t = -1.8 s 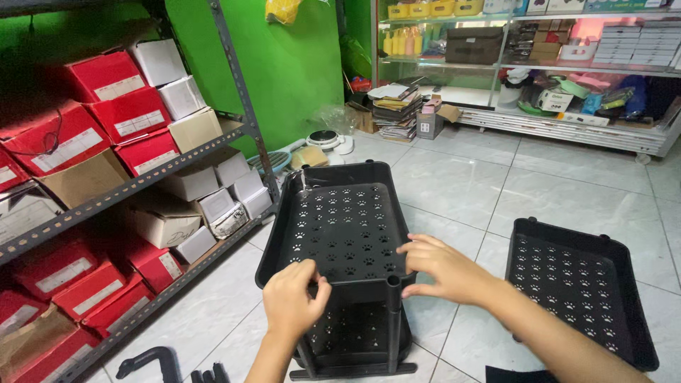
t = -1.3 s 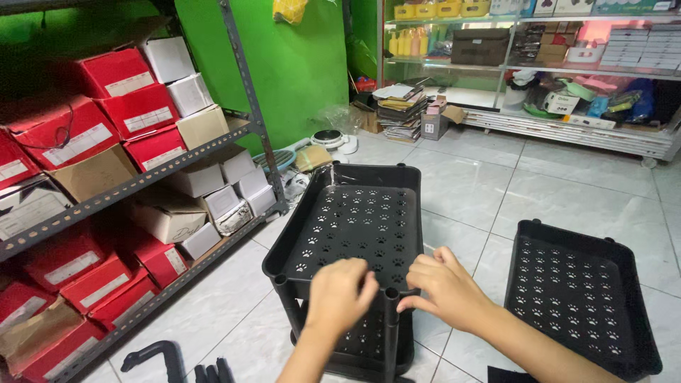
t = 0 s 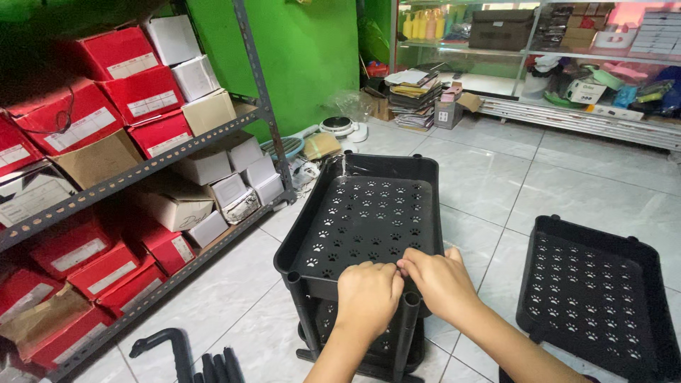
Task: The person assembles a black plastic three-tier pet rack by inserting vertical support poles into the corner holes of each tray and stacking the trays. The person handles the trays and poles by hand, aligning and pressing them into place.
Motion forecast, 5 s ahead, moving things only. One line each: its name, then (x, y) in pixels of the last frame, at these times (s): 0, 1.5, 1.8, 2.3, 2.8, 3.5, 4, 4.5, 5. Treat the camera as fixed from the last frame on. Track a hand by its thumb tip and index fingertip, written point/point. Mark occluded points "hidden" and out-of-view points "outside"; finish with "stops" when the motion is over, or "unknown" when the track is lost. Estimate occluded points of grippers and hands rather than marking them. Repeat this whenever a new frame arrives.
black plastic tiered rack: (364, 247) (376, 251) (380, 250) (398, 245) stops
black support pole: (234, 366) (234, 366) (234, 366) (234, 366) (234, 366) outside (209, 369) (248, 314) (348, 215)
left hand: (400, 274)/(391, 282) (358, 294)/(356, 284) (371, 297)/(369, 286) (297, 336)/(290, 311) outside outside outside/(221, 369) (271, 355)/(247, 321) (338, 325)/(318, 275)
right hand: (402, 262)/(408, 273) (405, 301)/(402, 288) (419, 303)/(416, 287) (343, 337)/(332, 312) outside/(251, 381) outside outside/(234, 362) (258, 336)/(259, 306) (339, 245)/(335, 226)

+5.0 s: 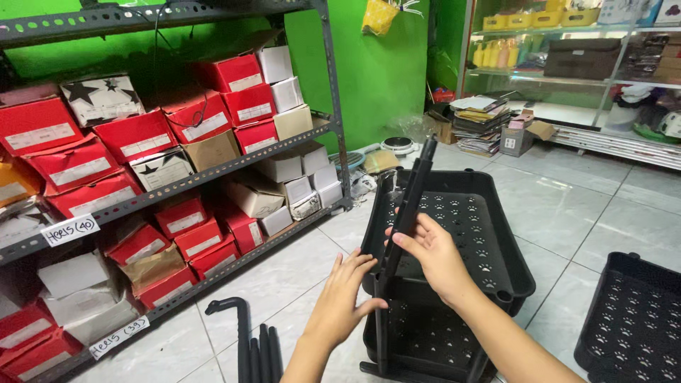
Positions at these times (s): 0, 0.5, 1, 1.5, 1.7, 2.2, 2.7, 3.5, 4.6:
black support pole: (409, 207) (407, 210) (391, 212) (389, 229) (390, 228) (391, 229) (393, 231) (391, 235) (390, 237)
left hand: (388, 306)/(374, 261) (387, 305)/(375, 278) stops
right hand: (397, 236)/(394, 221) (402, 231)/(392, 218) (394, 252)/(377, 220) (391, 267)/(381, 244) (387, 267)/(382, 241) (380, 264)/(385, 240) (392, 273)/(379, 253) (383, 271)/(380, 254) (379, 272)/(378, 250)

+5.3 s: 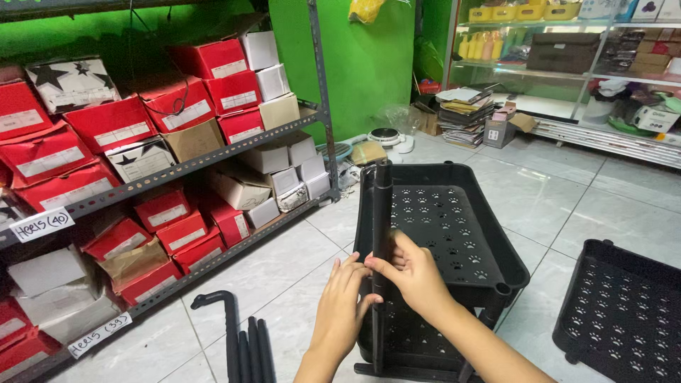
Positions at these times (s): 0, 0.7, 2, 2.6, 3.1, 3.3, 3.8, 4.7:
black plastic tiered rack: (441, 255) (438, 255) (435, 247) (435, 247) (435, 247) (435, 247) (435, 247) (406, 254)
black support pole: (381, 227) (381, 228) (366, 220) stops
black support pole: (266, 351) (266, 351) (270, 368) (273, 359) (260, 321) (273, 303) (377, 239) (510, 209)
left hand: (382, 298)/(370, 274) (381, 300)/(368, 267) outside/(255, 362) (271, 382)/(261, 355) (267, 355)/(255, 325) (278, 340)/(264, 307) (382, 314)/(366, 270) (480, 292)/(472, 281)
right hand: (371, 261)/(373, 244) (369, 268)/(378, 238) (272, 380)/(287, 355) (279, 371)/(284, 350) (271, 339)/(272, 319) (275, 329)/(284, 301) (377, 284)/(385, 250) (495, 245)/(485, 218)

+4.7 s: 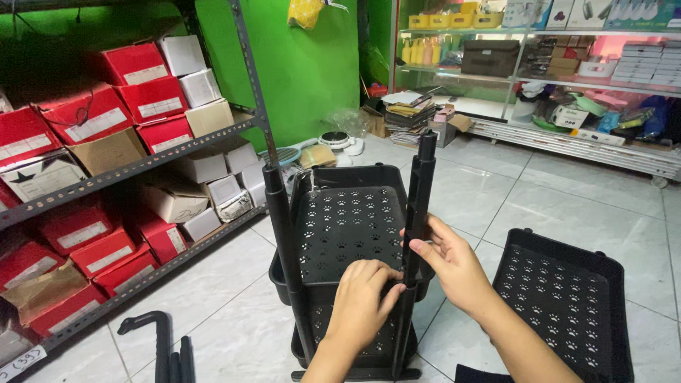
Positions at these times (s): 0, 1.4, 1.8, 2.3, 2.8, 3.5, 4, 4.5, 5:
black support pole: (418, 207) (414, 221) stops
left hand: (403, 288)/(396, 278) (404, 293)/(392, 281) (403, 292)/(390, 280) (403, 290)/(390, 279) (403, 292)/(390, 281) (404, 292)/(390, 282) (406, 291)/(391, 282) (409, 295)/(392, 282) (411, 300)/(390, 280)
right hand: (414, 242)/(406, 216) (406, 260)/(414, 245) (410, 259)/(402, 237) (405, 257)/(408, 239) (404, 257)/(408, 236) (410, 261)/(398, 244) (403, 258)/(412, 243) (415, 263)/(400, 248) (403, 260)/(411, 251)

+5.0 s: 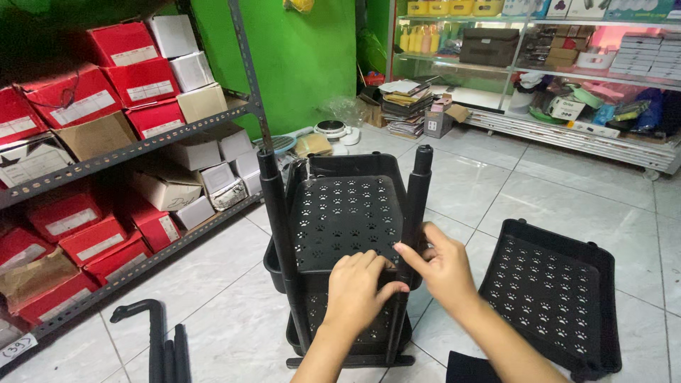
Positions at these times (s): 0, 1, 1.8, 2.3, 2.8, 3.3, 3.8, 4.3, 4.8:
black support pole: (277, 215) (277, 215) (277, 215) (244, 202) (241, 195) (237, 193) (230, 173) (236, 163) (228, 143)
black support pole: (415, 212) (417, 213) (415, 215) (370, 226) (360, 222) (352, 228) (300, 227) (277, 223) (259, 221)
left hand: (408, 289)/(388, 270) (409, 289)/(388, 272) (408, 291)/(387, 274) (366, 300)/(348, 279) (393, 318)/(392, 299) (399, 295)/(397, 252) (362, 300)/(363, 289) (355, 288)/(357, 260) (367, 276)/(373, 251)
right hand: (401, 249)/(409, 240) (408, 257)/(404, 230) (419, 284)/(417, 256) (382, 298)/(401, 275) (400, 290)/(392, 252) (403, 256)/(399, 239) (372, 281)/(378, 257) (387, 271)/(392, 240) (398, 260)/(409, 241)

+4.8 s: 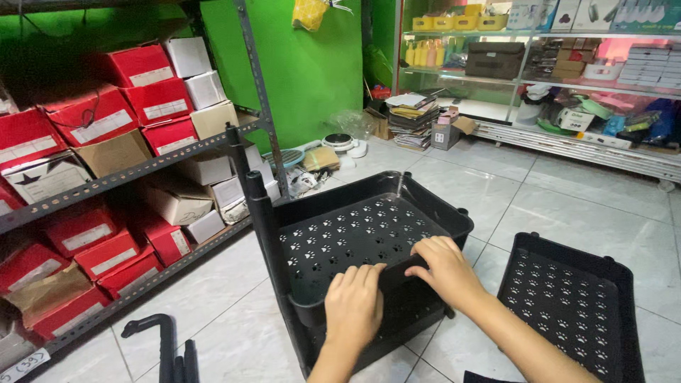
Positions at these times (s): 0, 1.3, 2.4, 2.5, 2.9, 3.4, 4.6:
black plastic tiered rack: (362, 261) (356, 264) (342, 262) (343, 263) (353, 255) (369, 249) (409, 243)
black support pole: (240, 160) (264, 161) (282, 144) (282, 143) (310, 132) (352, 124) (334, 134)
black support pole: (268, 234) (230, 210) (225, 178) (225, 178) (248, 159) (288, 139) (294, 150)
left hand: (375, 290)/(381, 265) (385, 286)/(383, 274) (418, 318)/(402, 302) (421, 320)/(398, 304) (396, 318)/(368, 305) (361, 313)/(348, 303) (227, 369)/(221, 346)
right hand: (407, 274)/(417, 255) (432, 291)/(440, 273) (433, 316)/(423, 281) (434, 317)/(421, 277) (409, 328)/(413, 286) (369, 326)/(385, 285) outside/(240, 357)

